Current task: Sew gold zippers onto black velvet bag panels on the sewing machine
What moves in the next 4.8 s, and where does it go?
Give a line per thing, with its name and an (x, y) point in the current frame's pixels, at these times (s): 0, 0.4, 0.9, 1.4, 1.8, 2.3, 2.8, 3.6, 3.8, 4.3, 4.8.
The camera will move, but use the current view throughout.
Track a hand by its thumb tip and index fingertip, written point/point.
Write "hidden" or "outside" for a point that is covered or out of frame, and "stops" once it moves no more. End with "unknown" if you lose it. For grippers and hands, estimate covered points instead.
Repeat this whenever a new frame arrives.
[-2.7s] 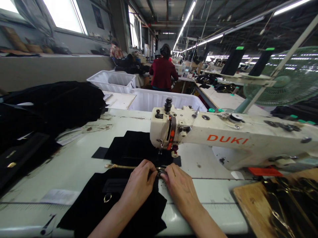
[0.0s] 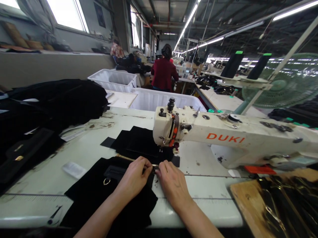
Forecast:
black velvet panel with leather flap and gold ring: (112, 189) (112, 189) (112, 189) (112, 189) (111, 198) (112, 201) (113, 204) (121, 202) (116, 205) stops
left hand: (150, 167)/(152, 170) (150, 167)/(152, 171) (150, 166)/(152, 171) (150, 168)/(151, 171) (139, 167)/(139, 171) (141, 169)/(141, 172) (137, 169)/(138, 171) (146, 159)/(143, 173) (154, 161)/(144, 173) (147, 170)/(144, 171) (145, 170)/(144, 174)
right hand: (160, 172)/(160, 173) (159, 171)/(160, 172) (160, 171)/(160, 173) (161, 173)/(158, 175) (157, 169)/(160, 169) (155, 169)/(153, 171) (148, 173)/(154, 171) (154, 166)/(153, 175) (146, 189)/(140, 193) (155, 169)/(158, 171) (157, 168)/(153, 171)

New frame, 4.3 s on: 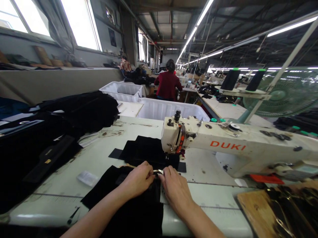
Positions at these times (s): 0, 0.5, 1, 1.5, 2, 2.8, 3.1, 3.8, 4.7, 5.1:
black velvet panel with leather flap and gold ring: (127, 205) (127, 206) (128, 207) (127, 205) (127, 206) (119, 209) (119, 211) (116, 209) (109, 208) (110, 210)
left hand: (154, 175)/(151, 177) (153, 175)/(152, 179) (151, 175)/(151, 179) (149, 174)/(150, 177) (149, 176)/(151, 178) (141, 180)/(136, 186) (142, 181)/(137, 186) (132, 184)/(131, 187) (116, 188)/(118, 190) (117, 190)/(120, 191)
right hand: (162, 174)/(165, 176) (164, 174)/(161, 176) (158, 174)/(161, 176) (161, 169)/(164, 172) (157, 174)/(160, 176) (151, 175)/(154, 175) (152, 174)/(153, 176) (149, 173)/(152, 175) (144, 174)/(148, 174) (144, 174)/(147, 175)

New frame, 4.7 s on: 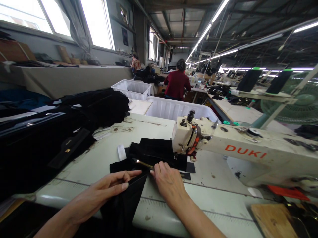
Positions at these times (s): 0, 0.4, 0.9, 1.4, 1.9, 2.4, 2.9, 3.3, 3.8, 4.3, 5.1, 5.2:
black velvet panel with leather flap and gold ring: (122, 202) (122, 203) (111, 201) (110, 205) (103, 203) (94, 205) (85, 207) (83, 210) (84, 211) (81, 210) (82, 218) (86, 221)
left hand: (129, 183)/(130, 185) (129, 185)/(131, 186) (113, 188)/(117, 187) (115, 190)/(119, 189) (104, 188)/(109, 187) unknown
right hand: (153, 172)/(157, 173) (153, 172)/(156, 173) (152, 172)/(155, 174) (149, 171)/(150, 174) (148, 172)/(150, 174) (146, 171)/(147, 175) (141, 173)/(144, 175) (142, 174)/(145, 176) (141, 174)/(143, 177) (139, 174)/(142, 178) (138, 175)/(140, 179) (138, 175)/(138, 178)

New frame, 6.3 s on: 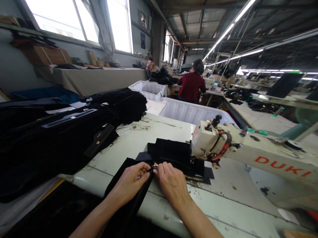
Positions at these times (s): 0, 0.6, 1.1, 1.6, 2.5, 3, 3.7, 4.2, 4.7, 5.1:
black velvet panel with leather flap and gold ring: (124, 207) (121, 208) (118, 210) (113, 222) (90, 218) (121, 199) (154, 178) (154, 175) (155, 178) (153, 182)
black velvet panel with gold zipper: (174, 156) (173, 156) (172, 160) (167, 163) (162, 164) (169, 189) (226, 230) (226, 221) (225, 222) outside
left hand: (152, 172)/(152, 174) (149, 176)/(149, 175) (145, 177)/(147, 173) (139, 184)/(141, 181) (108, 189)/(113, 182) unknown
right hand: (156, 171)/(159, 174) (155, 172)/(157, 176) (153, 174)/(157, 178) (146, 177)/(148, 181) (142, 177)/(145, 182) (159, 215)/(163, 205) (234, 206)/(227, 192) (208, 198)/(202, 184) (204, 188)/(207, 185) (214, 224)/(215, 212)

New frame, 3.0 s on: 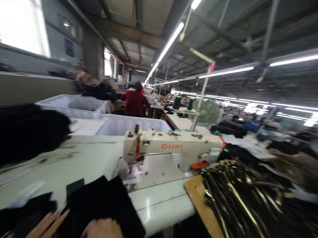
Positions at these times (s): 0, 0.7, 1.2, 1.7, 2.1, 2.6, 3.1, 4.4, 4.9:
black velvet panel with leather flap and gold ring: outside (80, 209) (80, 206) (81, 209) (77, 214) stops
black velvet panel with gold zipper: (102, 208) (146, 204) (155, 201) (154, 202) (142, 233) (148, 214) (148, 210) outside outside
right hand: outside/(93, 231) (152, 184)/(148, 177) (143, 192)/(138, 183) (139, 186)/(142, 181) (134, 205)/(135, 196) (140, 190)/(141, 190) (140, 185)/(143, 188) (130, 221)/(130, 216) (131, 226)/(132, 224)

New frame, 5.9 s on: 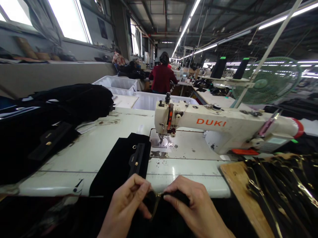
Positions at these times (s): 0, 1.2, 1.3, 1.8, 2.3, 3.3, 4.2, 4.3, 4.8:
black velvet panel with gold zipper: (170, 221) (171, 221) (171, 221) (172, 220) (170, 223) (172, 220) (176, 206) (177, 205) (177, 201)
left hand: (147, 182)/(148, 190) (159, 198)/(160, 189) (160, 197)/(162, 194) (159, 195)/(159, 194) (158, 196)/(160, 195) (162, 195)/(162, 202) (165, 177)/(163, 184) (164, 175)/(162, 181) (164, 169)/(162, 175)
right hand: (167, 195)/(167, 197) (162, 200)/(163, 193) (162, 201)/(164, 191) (165, 196)/(164, 193) (161, 206)/(161, 191) (161, 197)/(164, 197) (167, 181)/(165, 175) (169, 177)/(167, 176) (171, 179)/(170, 174)

